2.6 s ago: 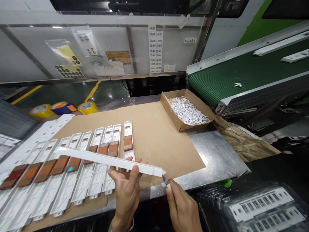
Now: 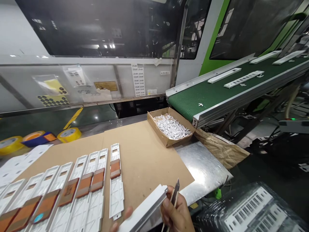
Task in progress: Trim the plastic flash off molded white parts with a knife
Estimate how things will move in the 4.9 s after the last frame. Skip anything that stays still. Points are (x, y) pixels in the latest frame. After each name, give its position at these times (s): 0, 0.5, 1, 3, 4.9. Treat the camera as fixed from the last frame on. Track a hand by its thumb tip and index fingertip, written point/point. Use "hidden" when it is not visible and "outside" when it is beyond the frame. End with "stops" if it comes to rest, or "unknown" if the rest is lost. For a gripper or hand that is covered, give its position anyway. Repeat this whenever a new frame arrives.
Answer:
long white molded plastic part: (138, 216) (115, 193) (151, 191) hidden (149, 185)
small trimming knife: (174, 198) (177, 188) (180, 181) (151, 164) (159, 154)

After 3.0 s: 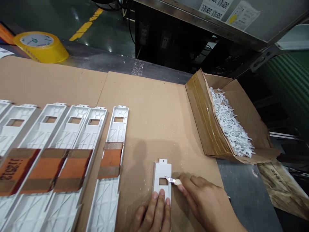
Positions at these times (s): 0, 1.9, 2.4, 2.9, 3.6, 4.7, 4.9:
long white molded plastic part: hidden (162, 216) outside outside outside stops
small trimming knife: (177, 182) (207, 186) (196, 200) (186, 213) (169, 210) stops
right hand: (183, 182)/(182, 184) (212, 189)/(201, 179) unknown

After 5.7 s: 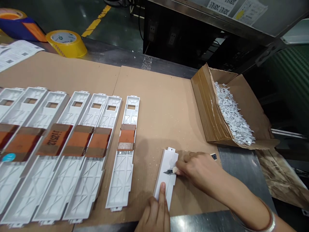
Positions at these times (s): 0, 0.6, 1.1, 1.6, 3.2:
small trimming knife: (175, 171) (178, 168) (168, 190) (166, 196) (179, 169)
right hand: (181, 168)/(185, 172) (181, 166)/(187, 169) (172, 189)/(162, 174) (171, 188)/(162, 173) (174, 169)/(175, 161)

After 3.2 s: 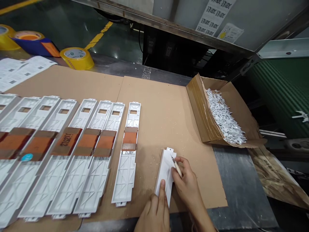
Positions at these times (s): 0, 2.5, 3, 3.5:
long white molded plastic part: (162, 198) outside outside outside

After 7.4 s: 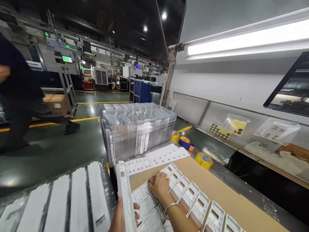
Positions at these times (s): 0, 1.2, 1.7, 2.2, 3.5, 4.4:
long white molded plastic part: (127, 206) (147, 224) outside outside outside (143, 177)
dark red taped weight block: (153, 180) (164, 213) outside outside outside (147, 174)
left hand: (123, 194)/(136, 204) (146, 194)/(153, 197) outside outside outside (148, 178)/(146, 174)
right hand: (152, 180)/(158, 173) (161, 226)/(164, 185) outside outside/(181, 231) outside (131, 210)/(131, 211)

